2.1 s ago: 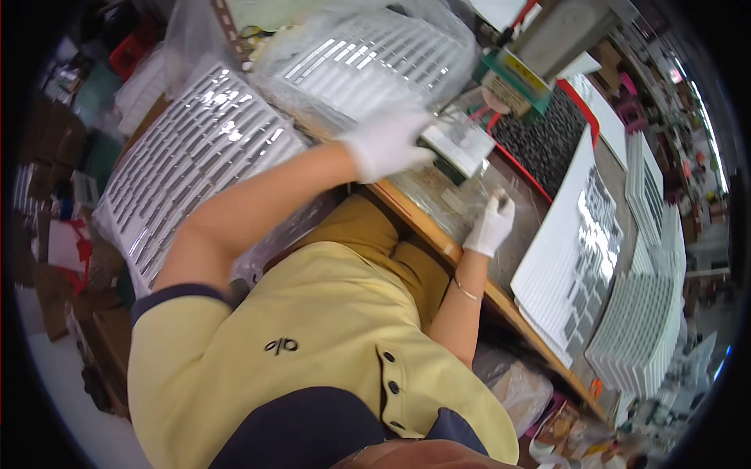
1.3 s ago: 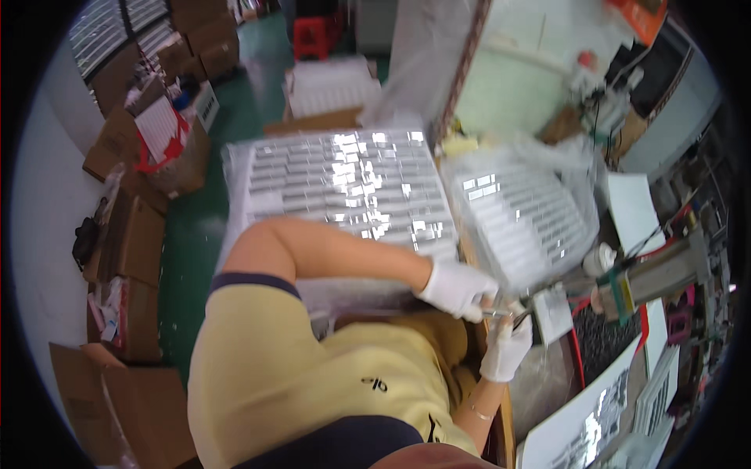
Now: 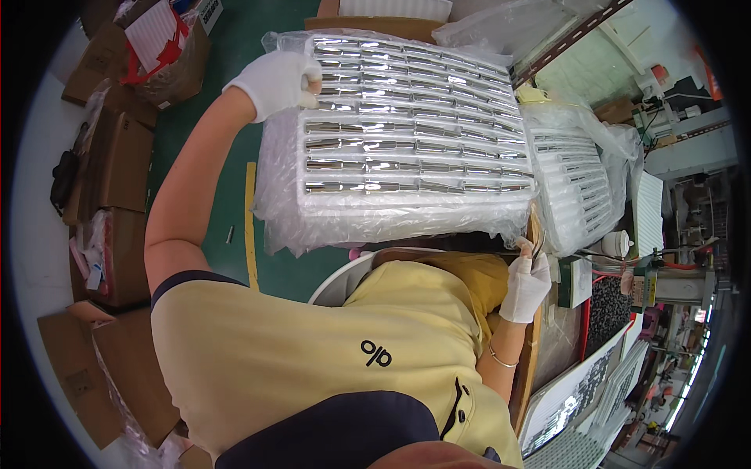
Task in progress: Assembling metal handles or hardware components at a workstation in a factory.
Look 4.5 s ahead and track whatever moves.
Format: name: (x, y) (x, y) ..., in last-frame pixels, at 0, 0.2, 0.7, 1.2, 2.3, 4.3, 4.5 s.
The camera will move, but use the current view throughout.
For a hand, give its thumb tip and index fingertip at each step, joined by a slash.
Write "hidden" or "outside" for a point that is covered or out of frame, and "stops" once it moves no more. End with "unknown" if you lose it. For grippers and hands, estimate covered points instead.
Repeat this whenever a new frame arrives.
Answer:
metal tweezers: (537, 249) (536, 247) (545, 236) (559, 251) stops
open cardboard box: (375, 21) (375, 21) (375, 21) (375, 21) (377, 36) (391, 19) (388, 24)
left hand: (311, 104)/(308, 93) (310, 111)/(308, 104) (360, 123)/(366, 73) (376, 14)/outside (310, 33)/(309, 35) (407, 42)/(405, 35) (430, 47)/(425, 42)
right hand: (527, 246)/(519, 242) (526, 242)/(519, 241) (537, 234)/(529, 237) (553, 247)/(549, 246) (551, 258)/(549, 255) stops

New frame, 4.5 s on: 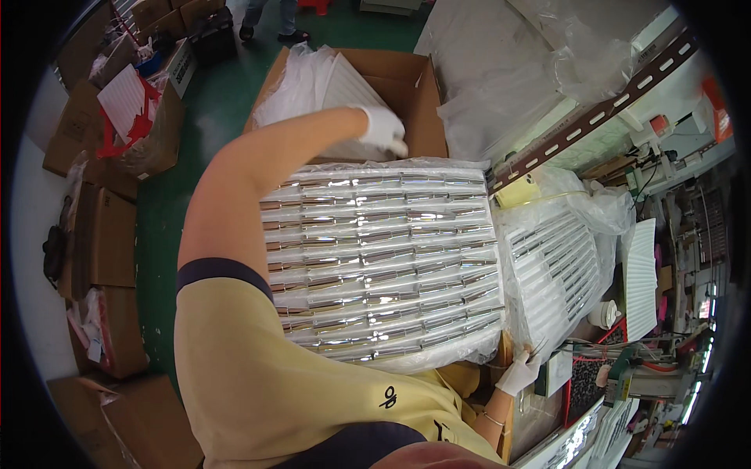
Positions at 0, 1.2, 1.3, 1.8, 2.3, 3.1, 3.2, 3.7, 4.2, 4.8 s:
metal tweezers: (536, 351) (535, 350) (535, 359) (504, 390) (510, 358) (400, 378) (430, 361) (533, 365) (530, 381) (460, 351)
open cardboard box: (352, 108) (421, 154) stops
plastic-wrapped empty foam tray: (293, 88) outside outside (239, 91) (288, 195) (303, 238) (303, 238) (303, 238) (303, 238) (307, 220)
bare white grooved foam tray: (352, 91) (430, 95) (515, 131) (583, 326) (555, 246) (368, 236) (391, 179) (343, 62) (370, 95) (370, 95)
right hand: (527, 353)/(527, 349) (526, 351)/(523, 345) (530, 356)/(522, 352) (471, 421)/(515, 351) (493, 355)/(502, 347) (408, 375)/(412, 358) (428, 364)/(443, 337) (520, 367)/(535, 352) (523, 383)/(534, 369) (445, 357)/(454, 347)

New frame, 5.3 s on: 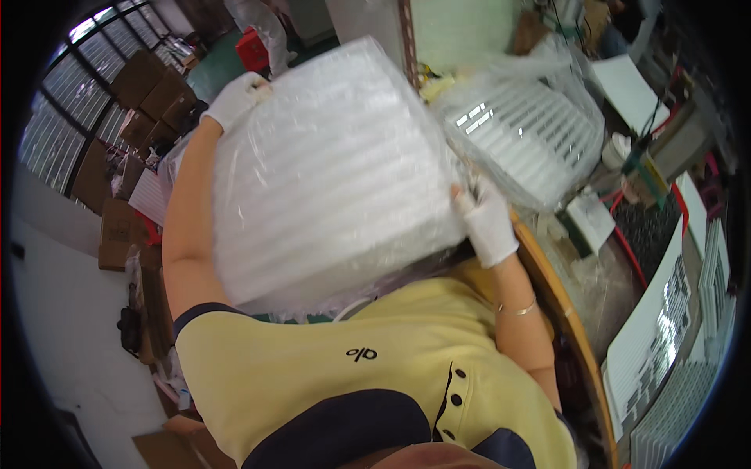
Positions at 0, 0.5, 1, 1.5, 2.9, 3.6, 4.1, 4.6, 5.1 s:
metal tweezers: (473, 185) (554, 222) (567, 249) (575, 260) (473, 202) (461, 173) (469, 179) (468, 185) (483, 189)
plastic-wrapped empty foam tray: (334, 176) (339, 183) (338, 186) (324, 175) (326, 184) (324, 200) (336, 203) (344, 197) (359, 190)
left hand: (266, 93)/(261, 92) (306, 108)/(301, 105) (318, 121)/(308, 102) (379, 147)/(372, 112) (400, 226)/(419, 176) (310, 121)/(296, 106) (324, 136)/(304, 117) (326, 134)/(308, 110) (379, 160)/(382, 115)
right hand: (453, 190)/(459, 194) (544, 221)/(536, 223) (558, 249)/(550, 247) (564, 262)/(559, 261) (464, 203)/(463, 209) (455, 179)/(457, 188) (463, 187)/(460, 198) (464, 195)/(463, 205) (472, 198)/(468, 208)

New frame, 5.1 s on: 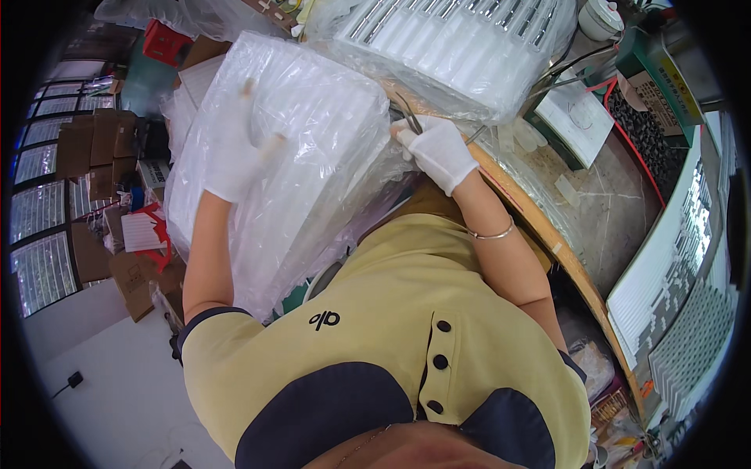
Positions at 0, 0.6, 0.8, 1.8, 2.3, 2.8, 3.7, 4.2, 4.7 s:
metal tweezers: (408, 115) (458, 141) (528, 166) (571, 145) hidden hidden hidden (605, 207) (627, 163)
plastic-wrapped empty foam tray: (282, 158) (271, 162) (279, 167) (305, 142) stops
foam tray partly filled with chrome tubes: (446, 47) (446, 47) (446, 47) (480, 10) outside (494, 12) (480, 6) (476, 22) (476, 22)
left hand: (271, 134)/(249, 84) (285, 169)/(268, 108) (311, 77)/(298, 37) (444, 77)/(484, 52) (427, 55)/(449, 52) (456, 82)/(496, 57) (439, 74)/(460, 61) (436, 101)/(456, 96) (509, 33)/(494, 21)
right hand: (395, 133)/(397, 145) (443, 146)/(446, 149) (538, 166)/(513, 174) (559, 156)/(558, 157) (491, 111)/(493, 109) (497, 114)/(498, 113) (511, 146)/(516, 133) (609, 206)/(597, 202) (624, 170)/(625, 171)

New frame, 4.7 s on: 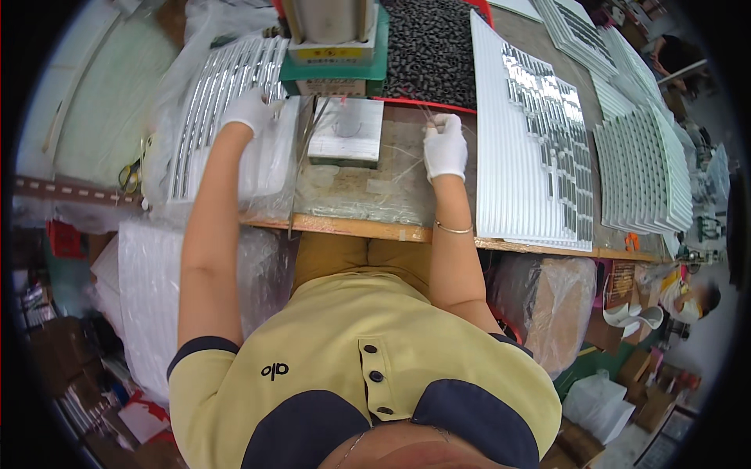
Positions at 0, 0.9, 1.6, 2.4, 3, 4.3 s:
metal tweezers: (429, 117) (405, 105) (552, 168) (469, 163) (385, 163) (429, 148)
chrome tube: (265, 98) (355, 137) (393, 159) (370, 163) (370, 153) (348, 116)
small metal sleeve insert: hidden hidden hidden (566, 179) (382, 145) hidden
left hand: (273, 104)/(261, 101) (358, 150)/(352, 141) (393, 171)/(388, 156) (376, 175)/(372, 160) (374, 174)/(366, 157) (182, 128)/(163, 126)
right hand: (430, 125)/(435, 124) (416, 108)/(414, 108) (542, 173)/(547, 175) (557, 179)/(565, 184) (370, 167)/(379, 152) (437, 143)/(428, 139)

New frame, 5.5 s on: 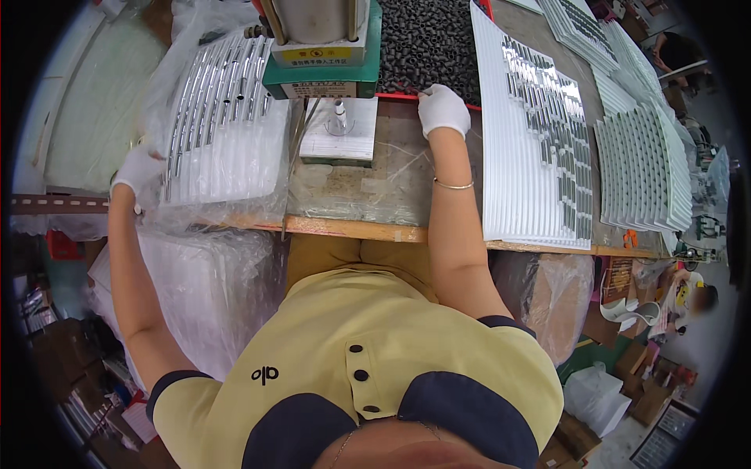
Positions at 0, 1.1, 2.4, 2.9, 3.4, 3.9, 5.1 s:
metal tweezers: hidden (409, 90) (477, 142) (383, 158) (345, 116) (389, 155) hidden
chrome tube: (340, 115) (340, 115) (340, 115) (340, 115) (285, 124) (355, 168) (164, 179)
chrome tube: (165, 176) (351, 149) (388, 160) (357, 155) (343, 104) (340, 113) (340, 113)
small metal sleeve insert: hidden hidden (457, 152) (383, 146) hidden hidden hidden
left hand: (165, 163)/(160, 158) (354, 163)/(348, 150) (393, 172)/(388, 157) (368, 161)/(351, 138) (298, 136)/(290, 125) (367, 195)/(355, 174) (169, 193)/(161, 167)
right hand: (423, 94)/(431, 96) (419, 97)/(423, 98) (475, 146)/(478, 144) (379, 160)/(387, 149) (344, 126)/(353, 105) (369, 167)/(373, 158) (429, 88)/(434, 91)

